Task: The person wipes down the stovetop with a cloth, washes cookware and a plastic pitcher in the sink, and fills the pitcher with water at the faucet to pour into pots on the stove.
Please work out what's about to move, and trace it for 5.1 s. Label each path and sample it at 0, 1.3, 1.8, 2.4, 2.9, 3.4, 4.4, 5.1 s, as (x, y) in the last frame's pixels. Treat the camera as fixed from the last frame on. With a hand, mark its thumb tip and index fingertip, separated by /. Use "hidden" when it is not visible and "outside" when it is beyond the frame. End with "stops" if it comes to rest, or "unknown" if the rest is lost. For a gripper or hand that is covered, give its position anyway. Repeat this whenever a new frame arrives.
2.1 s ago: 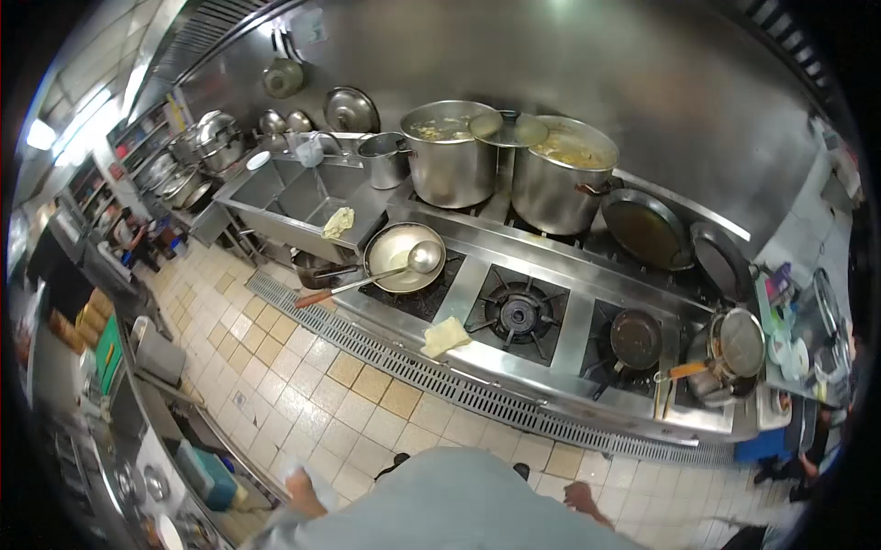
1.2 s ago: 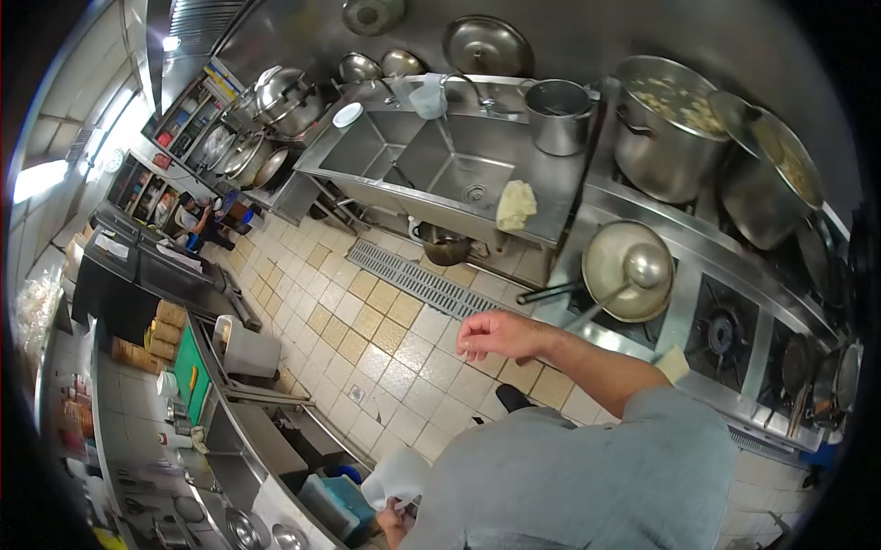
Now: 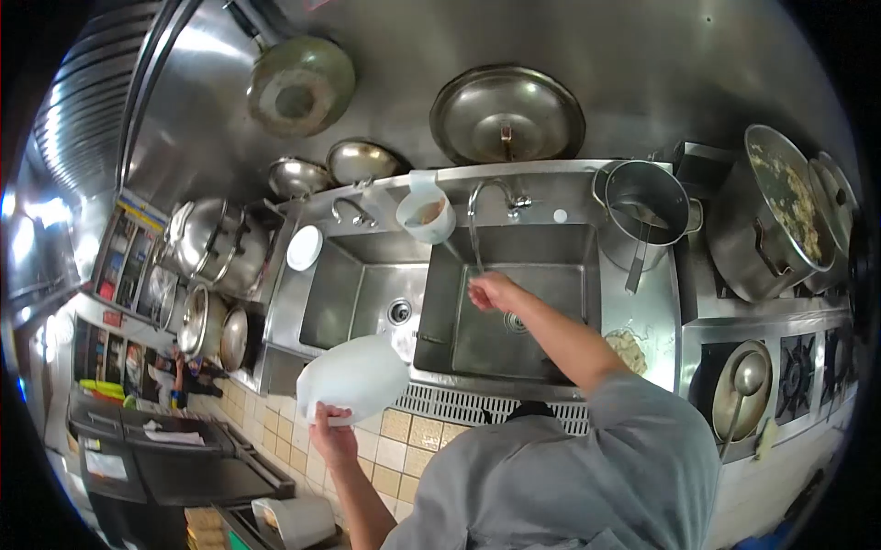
translucent white plastic pitcher: (354, 379) (488, 275) (478, 283) (489, 270) stops
small two-handled steel pot: (643, 213) (643, 213) (643, 213) (643, 213) (643, 213) (645, 216) (649, 241) (642, 252)
long-handled mesh skimmer: (641, 223) (641, 223) (641, 223) (641, 223) (643, 221) (660, 236) (665, 235) (670, 246)
curved chrome faucet spout: (480, 186) (495, 199) (488, 195) (490, 185) stops
left hand: (318, 403)/(326, 407) (490, 264)/(497, 269) (465, 282)/(470, 286) (501, 260)/(509, 260) (559, 242)/(557, 238) (617, 195)/(606, 194) (618, 218)/(603, 215) (614, 220)/(599, 214)
right hand: (472, 276)/(473, 284) (466, 204)/(475, 222) (459, 203)/(466, 224) (465, 204)/(474, 218) (641, 249)/(654, 240) (715, 284)/(710, 285) (709, 278)/(712, 276) (694, 305)/(700, 293)

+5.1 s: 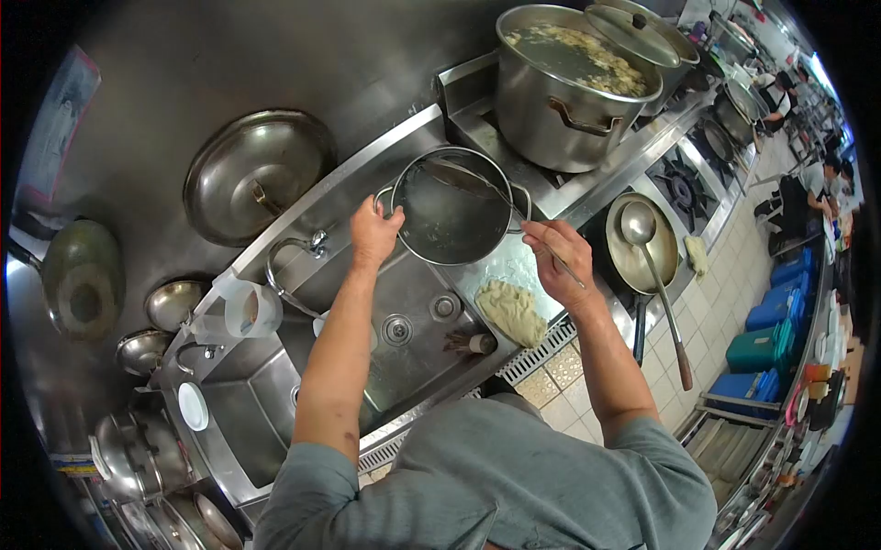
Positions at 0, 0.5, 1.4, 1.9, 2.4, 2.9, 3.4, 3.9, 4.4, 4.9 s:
translucent white plastic pitcher: (322, 326) (322, 326) (322, 326) (322, 326) (322, 326) (322, 326) (322, 326) (348, 337) (359, 336) (359, 336)
small two-handled steel pot: (452, 206) (444, 226) (429, 218) (433, 233) (444, 219) (450, 166) (438, 167) stops
long-handled mesh skimmer: (474, 184) (491, 271) (462, 274) (467, 298) (488, 263) (466, 178) (445, 175) stops
left hand: (399, 204)/(382, 209) (385, 226)/(366, 227) (377, 252)/(361, 250) (368, 277)/(360, 271) (397, 246)/(379, 242) (398, 164)/(390, 176) (385, 313)/(391, 317) (351, 349)/(346, 345) (330, 414)/(339, 406) (311, 277)/(315, 277)
right hand: (529, 236)/(527, 222) (482, 289)/(474, 277) (454, 326)/(449, 315) (454, 340)/(449, 331) (474, 307)/(471, 302) (513, 209)/(524, 190) (510, 319)/(509, 296) (380, 315)/(377, 313) (284, 304)/(279, 303) (399, 361)/(400, 354)

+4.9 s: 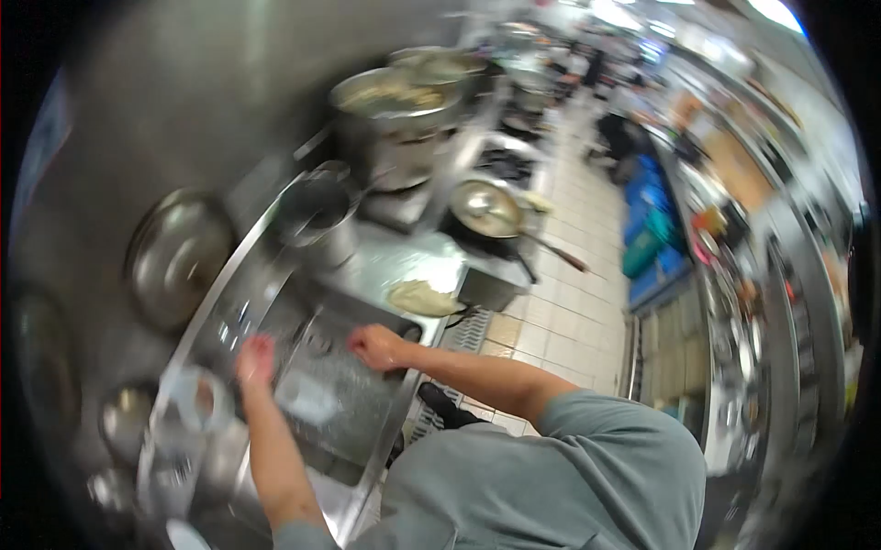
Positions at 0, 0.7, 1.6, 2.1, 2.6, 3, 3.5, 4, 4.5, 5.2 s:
left hand: (251, 335)/(254, 333) (360, 435)/(355, 441) (363, 446)/(361, 455) (345, 445)/(348, 457) (359, 443)/(358, 455) (361, 444)/(359, 456) (352, 450)/(354, 459) (355, 447)/(358, 457) stops
right hand: (357, 348)/(355, 345) (595, 405)/(593, 407) (597, 386)/(594, 392) (574, 371)/(573, 373) (580, 386)/(573, 388) (578, 383)/(572, 385) (570, 382)/(568, 384) (565, 371)/(563, 372) (571, 377)/(569, 379) (573, 377)/(570, 379)

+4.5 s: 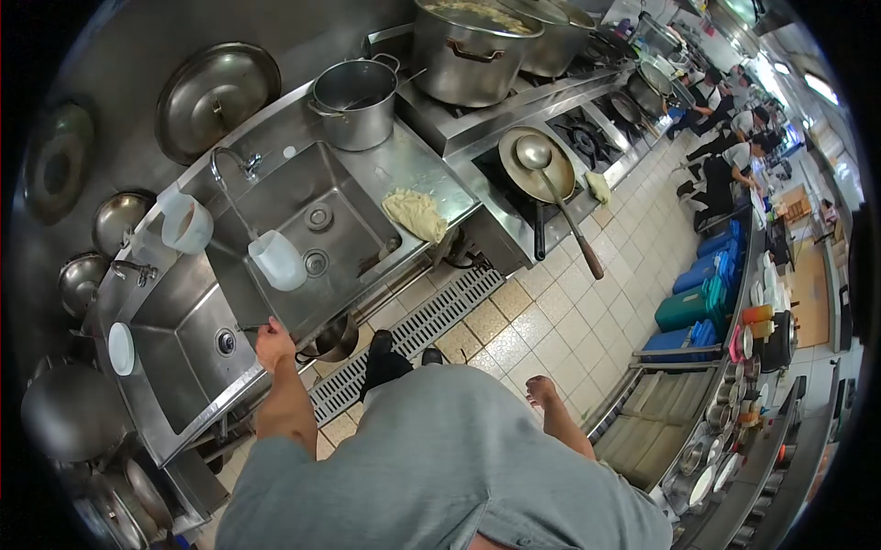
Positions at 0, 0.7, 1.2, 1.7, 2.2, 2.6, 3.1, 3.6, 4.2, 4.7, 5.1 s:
right hand: (526, 380)/(525, 381) (529, 382)/(526, 382) (529, 381)/(527, 383) (529, 383)/(527, 384) (524, 384)/(522, 385) (527, 382)/(524, 383) (534, 398)/(531, 400) (531, 379)/(527, 384) (521, 380)/(519, 382) (518, 376)/(520, 378) (507, 372)/(509, 375)

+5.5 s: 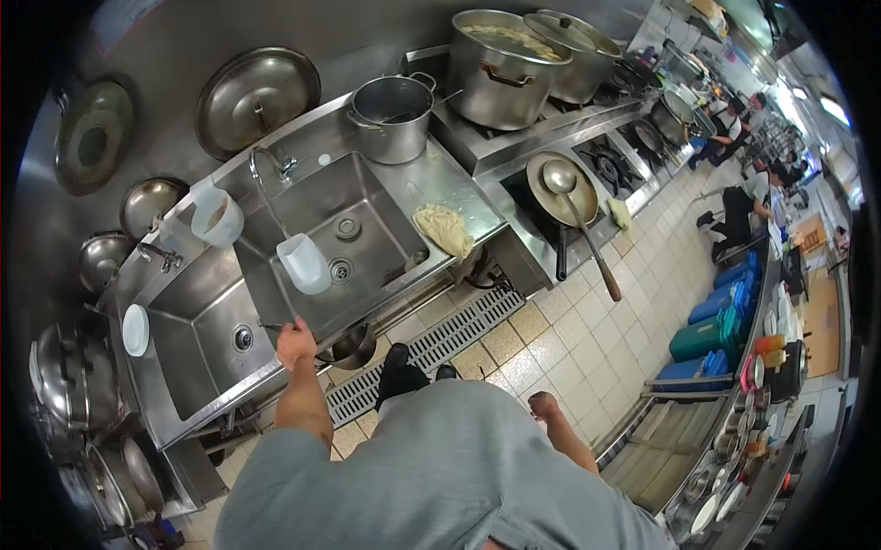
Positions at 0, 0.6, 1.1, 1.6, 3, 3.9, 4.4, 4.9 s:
translucent white plastic pitcher: (304, 263) (304, 263) (304, 263) (304, 263) (304, 263) (306, 264) (301, 254) (302, 189)
left hand: (299, 315)/(296, 327) (299, 315)/(296, 327) (299, 315)/(297, 328) (299, 315)/(296, 328) (295, 316)/(292, 328) (292, 250)/(300, 255) (290, 230)/(295, 236) (277, 149)/(282, 159)
right hand: (528, 401)/(527, 404) (531, 396)/(530, 400) (529, 396)/(527, 401) (528, 396)/(527, 401) (535, 405)/(534, 406) (531, 370)/(530, 368) (533, 382)/(531, 383) (575, 373)/(572, 376)

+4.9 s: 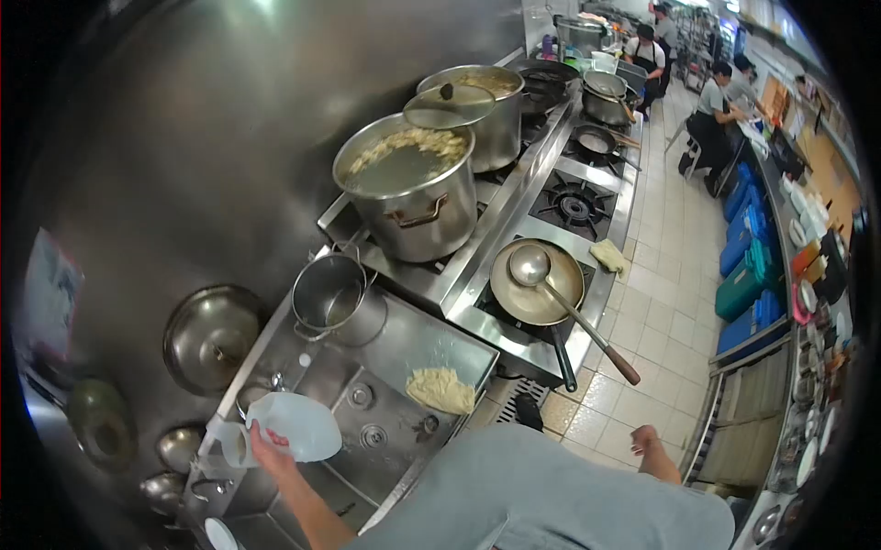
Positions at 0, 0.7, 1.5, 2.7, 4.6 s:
translucent white plastic pitcher: (295, 426) (344, 221) (349, 187) (307, 227) hidden
left hand: (252, 418)/(261, 422) (308, 171)/(305, 184) (373, 138)/(349, 141) (261, 197)/(260, 200) unknown
right hand: (629, 432)/(628, 436) (631, 406)/(631, 406) (644, 397)/(642, 399) (637, 412)/(635, 418) unknown

